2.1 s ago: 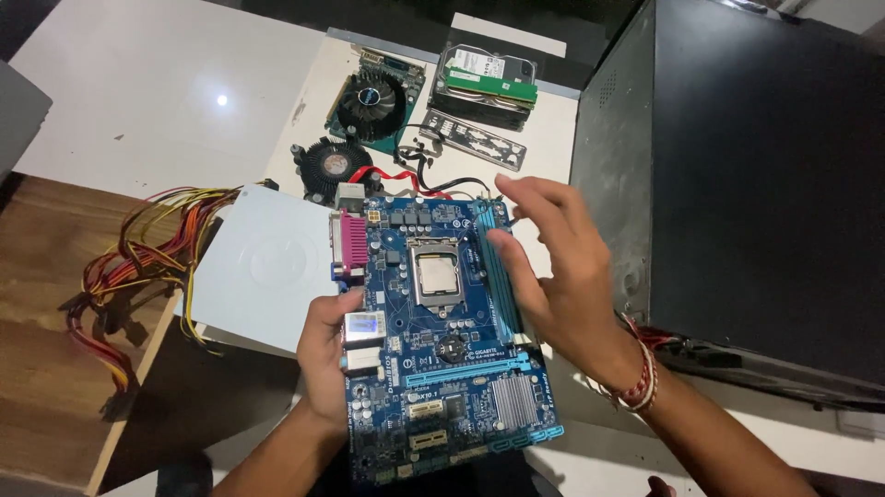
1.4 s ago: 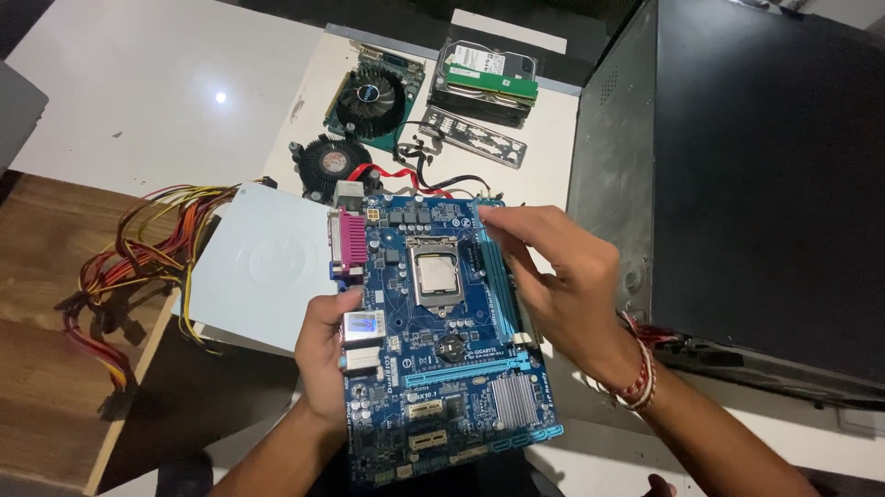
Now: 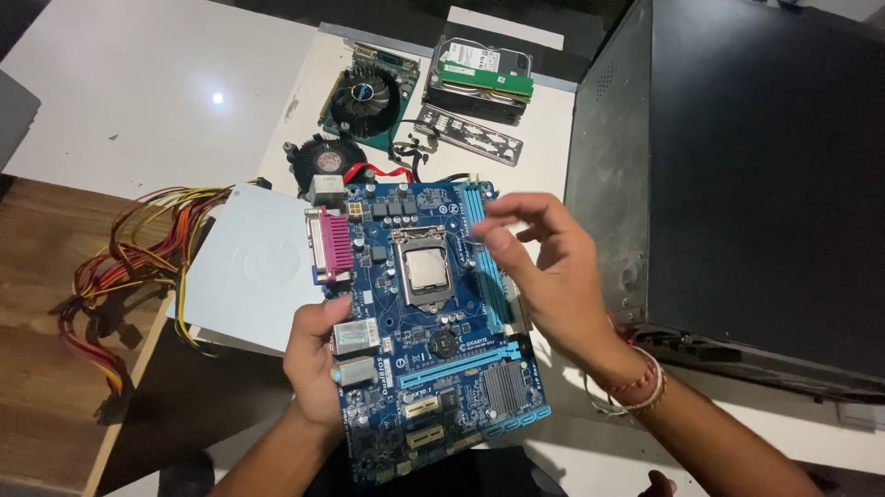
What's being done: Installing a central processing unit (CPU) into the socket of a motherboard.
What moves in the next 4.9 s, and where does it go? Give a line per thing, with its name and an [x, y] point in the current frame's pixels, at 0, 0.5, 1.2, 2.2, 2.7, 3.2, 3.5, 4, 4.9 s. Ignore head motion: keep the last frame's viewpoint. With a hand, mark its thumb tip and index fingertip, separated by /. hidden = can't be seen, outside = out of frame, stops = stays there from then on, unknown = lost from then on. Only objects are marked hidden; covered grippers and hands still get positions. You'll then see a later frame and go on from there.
left hand: [339, 308]/[360, 315] [342, 335]/[341, 310] [348, 302]/[387, 296] [343, 295]/[388, 269] [347, 319]/[360, 293] [333, 293]/[370, 283] [342, 300]/[377, 290] [337, 318]/[351, 309] [333, 308]/[359, 303]
right hand: [494, 232]/[493, 207] [483, 227]/[507, 212] [495, 225]/[496, 198] [473, 287]/[425, 267] [481, 285]/[430, 259] [489, 270]/[470, 241] [501, 255]/[481, 216] [492, 231]/[503, 208] [482, 246]/[509, 217]

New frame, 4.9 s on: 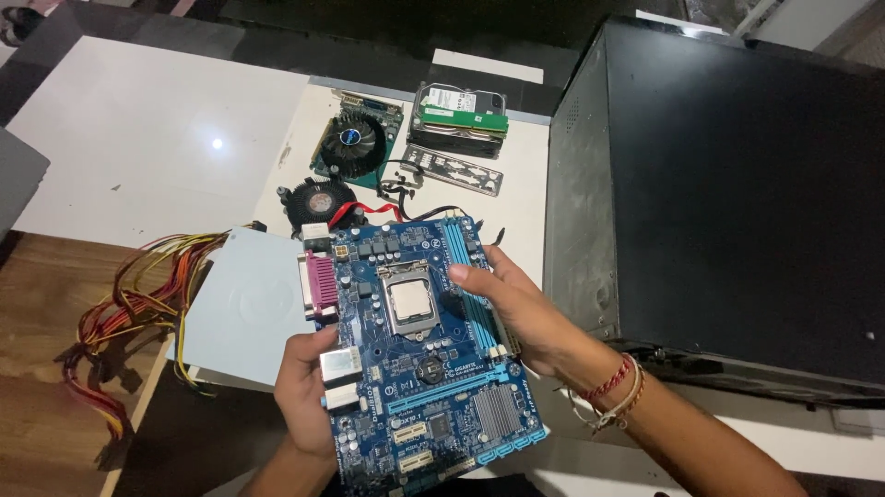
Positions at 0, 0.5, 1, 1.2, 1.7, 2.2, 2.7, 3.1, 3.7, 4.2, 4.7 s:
left hand: [324, 338]/[348, 332] [325, 335]/[354, 329] [329, 332]/[370, 315] [328, 330]/[370, 320] [326, 331]/[376, 301] [327, 331]/[372, 296] [334, 364]/[325, 337] [323, 329]/[367, 297] [324, 329]/[363, 311] [321, 352]/[333, 341] [348, 332]/[383, 319]
right hand: [455, 273]/[485, 245] [451, 274]/[449, 245] [447, 286]/[448, 253] [446, 290]/[448, 254] [445, 299]/[451, 250] [444, 304]/[448, 252] [444, 303]/[451, 249] [443, 303]/[460, 243] [439, 305]/[453, 250] [446, 313]/[480, 243] [462, 317]/[470, 260]

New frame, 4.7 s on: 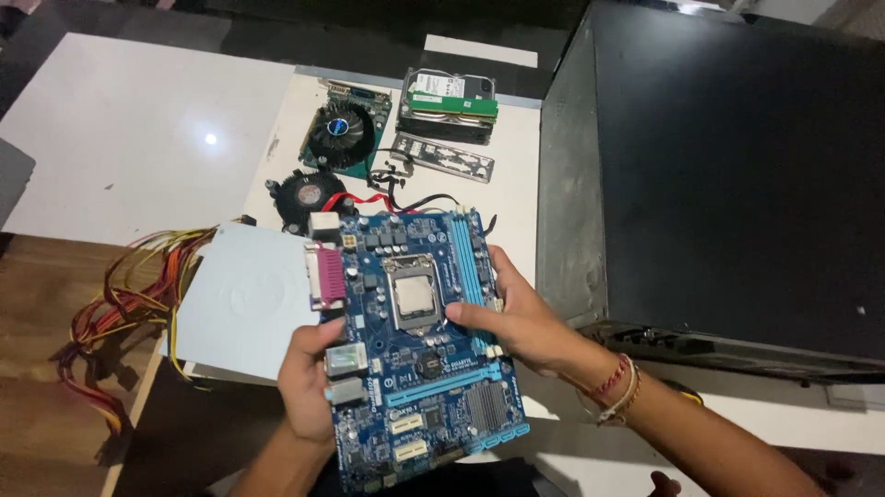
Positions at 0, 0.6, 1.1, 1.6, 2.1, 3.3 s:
blue motherboard: [420, 344] [425, 327] [427, 321] [431, 332] [426, 343] [404, 288]
left hand: [338, 325]/[374, 311] [342, 298]/[378, 277] [399, 298]/[346, 245] [410, 314]/[365, 258] [393, 311]/[363, 269] [304, 288]/[358, 254]
right hand: [450, 307]/[460, 249] [458, 294]/[518, 231] [464, 290]/[496, 253] [454, 300]/[500, 268] [454, 310]/[503, 274] [497, 242]/[502, 209]

